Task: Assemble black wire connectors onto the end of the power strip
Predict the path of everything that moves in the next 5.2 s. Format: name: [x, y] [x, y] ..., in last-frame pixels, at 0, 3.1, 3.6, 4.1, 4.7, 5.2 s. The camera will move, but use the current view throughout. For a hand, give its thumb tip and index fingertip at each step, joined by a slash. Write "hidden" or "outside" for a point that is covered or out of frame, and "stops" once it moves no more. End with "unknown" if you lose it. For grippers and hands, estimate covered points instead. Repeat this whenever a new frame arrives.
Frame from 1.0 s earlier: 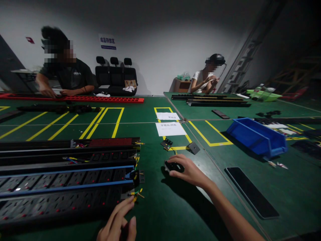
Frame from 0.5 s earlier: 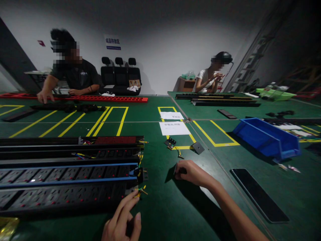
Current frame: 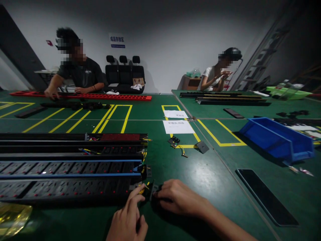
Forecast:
short yellow wire with black ends: [183, 152] hidden [174, 155] [177, 150] [181, 149] [182, 152]
right hand: [161, 203]/[159, 206] [173, 157]/[173, 146] [175, 158]/[172, 154] [180, 156]/[174, 152] [186, 153]/[181, 148] [183, 155]/[178, 152]

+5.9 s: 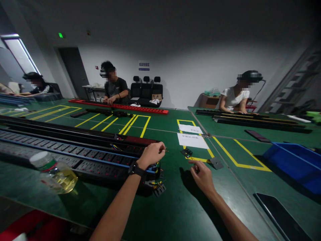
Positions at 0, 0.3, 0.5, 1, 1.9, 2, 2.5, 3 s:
left hand: [162, 151]/[163, 151] [158, 152]/[160, 152] [157, 152]/[158, 152] [155, 153]/[157, 153] [156, 153]/[157, 155] [156, 153]/[157, 155] [161, 154]/[160, 155] [160, 152]/[160, 154]

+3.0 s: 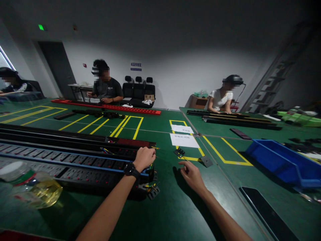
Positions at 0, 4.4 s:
left hand: [153, 155]/[153, 156] [152, 236]/outside

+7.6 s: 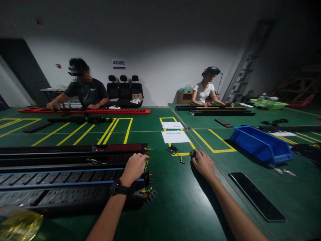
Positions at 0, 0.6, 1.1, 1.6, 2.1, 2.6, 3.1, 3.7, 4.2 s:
black wire connector block: [193, 154] [191, 154] [192, 155] [192, 154] [168, 155] [150, 158] [148, 162] stops
right hand: [194, 157]/[194, 150] [192, 158]/[191, 151] [190, 158]/[193, 152] [190, 154]/[195, 152] [172, 159]/[170, 149] [152, 159]/[149, 155] [153, 167]/[146, 156] [183, 156]/[177, 154] [183, 161]/[179, 156]

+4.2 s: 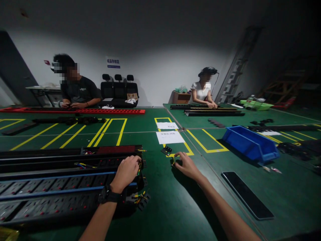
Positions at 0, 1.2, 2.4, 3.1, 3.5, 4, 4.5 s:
short yellow wire with black ends: [175, 162] [170, 162] [168, 165] stops
right hand: [178, 162]/[174, 157] [174, 163]/[168, 162] [168, 166]/[165, 166] stops

